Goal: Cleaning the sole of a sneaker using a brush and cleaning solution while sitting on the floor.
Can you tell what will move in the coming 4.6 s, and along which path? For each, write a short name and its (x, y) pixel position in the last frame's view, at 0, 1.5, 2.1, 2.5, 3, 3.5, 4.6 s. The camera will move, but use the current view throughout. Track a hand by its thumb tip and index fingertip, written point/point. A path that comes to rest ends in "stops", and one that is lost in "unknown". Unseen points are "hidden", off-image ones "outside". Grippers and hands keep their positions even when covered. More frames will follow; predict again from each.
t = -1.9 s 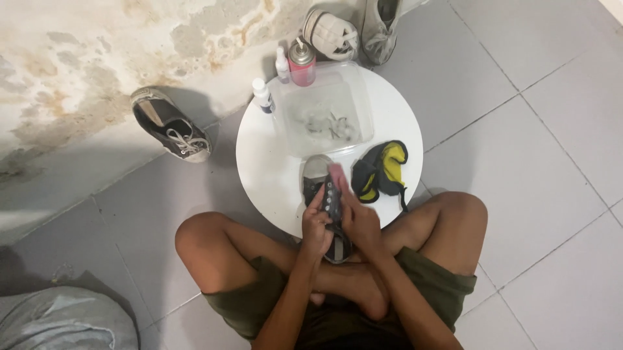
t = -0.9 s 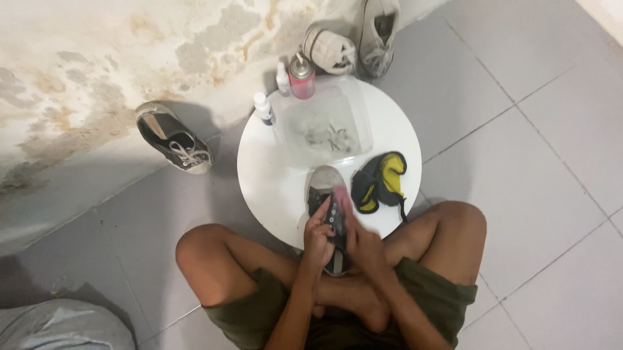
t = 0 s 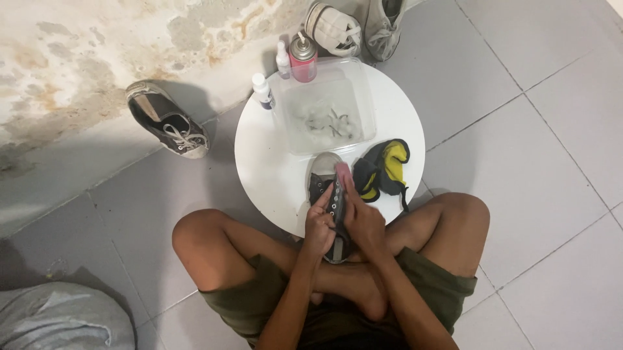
pink scrub brush: (344, 176) (336, 173) (338, 174) (343, 192) (337, 203) (355, 208) (366, 136)
left hand: (333, 225)/(336, 186) (328, 224)/(325, 188) (327, 224)/(323, 186) (329, 226)/(324, 186) (326, 227)/(321, 188) (330, 226)/(327, 188) (344, 220)/(337, 189)
right hand: (350, 203)/(347, 179) (344, 195)/(340, 174) (342, 198)/(337, 175) (346, 214)/(344, 193) (343, 225)/(337, 205) (365, 232)/(360, 217) (380, 150)/(376, 133)

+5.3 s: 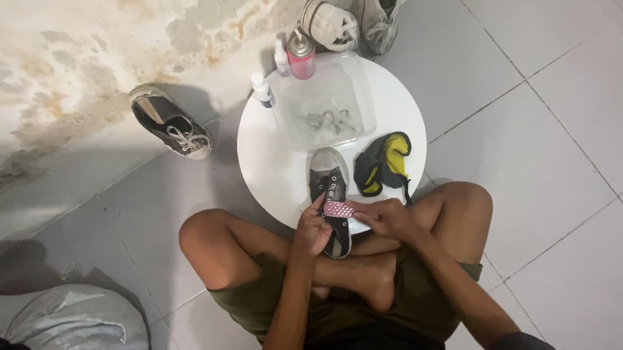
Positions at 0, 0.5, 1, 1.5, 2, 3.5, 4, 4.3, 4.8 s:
pink scrub brush: (342, 210) (347, 176) (339, 212) (344, 182) (344, 180) (347, 187) (341, 211) (344, 211) (345, 201)
left hand: (327, 227)/(327, 193) (327, 226)/(327, 193) (327, 226)/(327, 193) (327, 225)/(327, 191) (327, 227)/(324, 189) (339, 219)/(329, 183) (335, 218)/(324, 183) stops
right hand: (352, 218)/(351, 208) (359, 186)/(355, 175) (354, 216)/(348, 213) (355, 193)/(352, 186) (358, 186)/(352, 176) (362, 194)/(358, 187) (357, 217)/(350, 209) (361, 213)/(354, 208) (363, 208)/(359, 203)

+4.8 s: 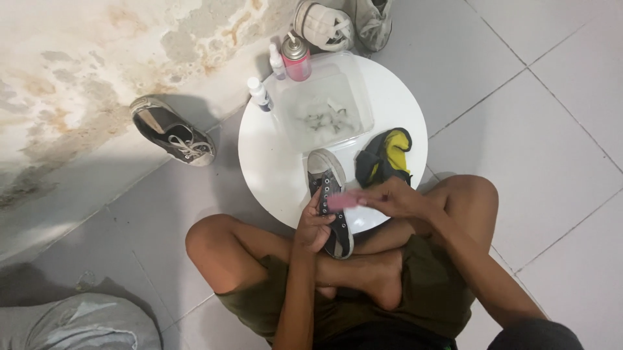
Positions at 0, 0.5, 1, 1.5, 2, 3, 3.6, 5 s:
black canvas sneaker without laces: (333, 204) (320, 203) (328, 205) stops
pink scrub brush: (346, 200) (371, 160) (337, 106) (335, 133) (328, 217) (329, 185) (331, 181) (328, 214)
left hand: (335, 218)/(325, 187) (319, 220)/(315, 191) (328, 216)/(319, 197) (318, 219)/(316, 206) (319, 227)/(319, 204) (321, 226)/(319, 197) (320, 228)/(316, 200) (318, 226)/(316, 195)
right hand: (364, 207)/(360, 202) (385, 169)/(378, 154) (346, 109)/(343, 100) (349, 145)/(352, 154) (346, 226)/(348, 228) (349, 195)/(343, 189) (349, 189)/(340, 185) (348, 228)/(336, 217)

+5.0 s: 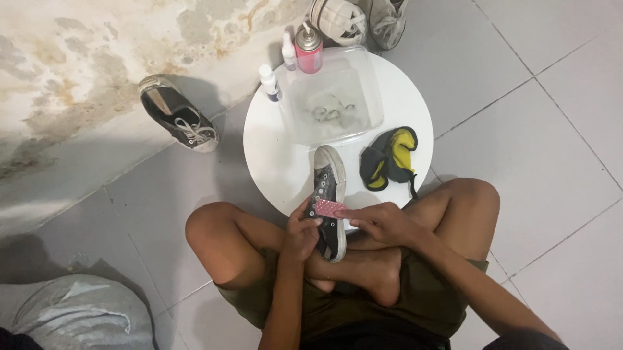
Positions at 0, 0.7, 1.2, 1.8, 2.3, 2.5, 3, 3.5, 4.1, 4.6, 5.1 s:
black canvas sneaker without laces: (329, 199) (335, 200) (340, 200) (339, 199) (337, 204) (329, 212) (323, 210) (316, 197) (321, 198) (322, 204) (322, 197)
pink scrub brush: (333, 210) (339, 183) (351, 178) (347, 164) (363, 198) (376, 182) (353, 207) (342, 210) (328, 218) (330, 117) (316, 119)
left hand: (322, 222)/(320, 191) (334, 221)/(329, 185) (341, 222)/(335, 188) (340, 221)/(334, 190) (336, 227)/(329, 189) (320, 228)/(315, 198) (307, 191)/(314, 190) (287, 190)/(304, 191) (295, 201)/(312, 198) (321, 204)/(324, 205) (327, 213)/(324, 203)
right hand: (353, 224)/(340, 212) (349, 200)/(346, 181) (361, 199)/(358, 179) (356, 184)/(354, 169) (374, 215)/(371, 206) (386, 201)/(385, 177) (370, 223)/(364, 204) (353, 228)/(350, 204) (345, 245)/(334, 224) (341, 126)/(336, 113) (331, 127)/(324, 117)

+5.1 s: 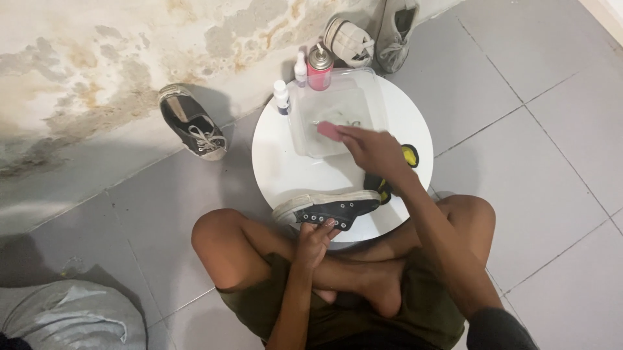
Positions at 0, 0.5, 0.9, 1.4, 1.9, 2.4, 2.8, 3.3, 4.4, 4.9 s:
black canvas sneaker without laces: (327, 209) (326, 208) (331, 202) (331, 205) (335, 206) (340, 201) stops
pink scrub brush: (332, 132) (352, 210) (348, 217) (366, 205) (362, 206) (353, 210) (353, 208) (369, 205) (359, 210) (370, 203)
left hand: (331, 224)/(329, 215) (339, 221)/(334, 209) (337, 218)/(339, 212) (341, 220)/(337, 210) (345, 224)/(342, 214) (350, 222)/(348, 211) (348, 225)/(344, 213) (346, 221)/(343, 209) (346, 222)/(341, 211) (336, 213)/(336, 198)
right hand: (345, 140)/(339, 130) (365, 231)/(362, 229) (364, 245)/(356, 222) (369, 221)/(365, 209) (366, 223)/(365, 214) (355, 229)/(353, 233) (354, 228)/(352, 230) (374, 217)/(369, 208) (367, 227)/(367, 223) (376, 224)/(372, 218)

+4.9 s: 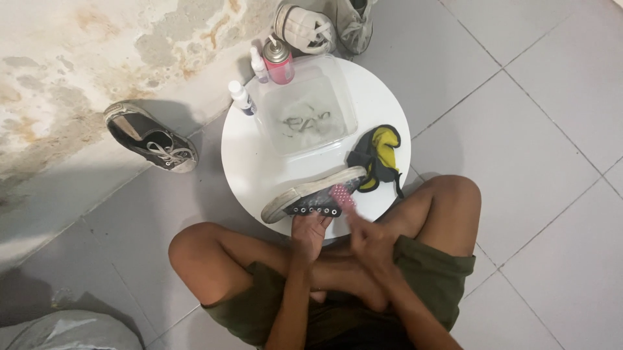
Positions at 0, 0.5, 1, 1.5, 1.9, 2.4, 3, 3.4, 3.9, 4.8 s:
pink scrub brush: (343, 198) (328, 217) (362, 192) (327, 215) (319, 216) (356, 191) (328, 210) (329, 210) (347, 200) (302, 118)
left hand: (315, 210)/(313, 195) (301, 205)/(311, 201) (304, 205)/(315, 197) (299, 207)/(310, 204) (301, 205)/(313, 213) (303, 204)/(317, 196) (299, 207)/(312, 197) (299, 211)/(310, 207) (303, 202)/(316, 192) (309, 206)/(315, 203)
right hand: (351, 218)/(347, 214) (339, 234)/(338, 233) (366, 208)/(364, 206) (336, 234)/(337, 237) (323, 235)/(329, 248) (362, 208)/(360, 209) (331, 231)/(329, 226) (350, 236)/(336, 217) (356, 220)/(350, 207) (312, 126)/(306, 116)

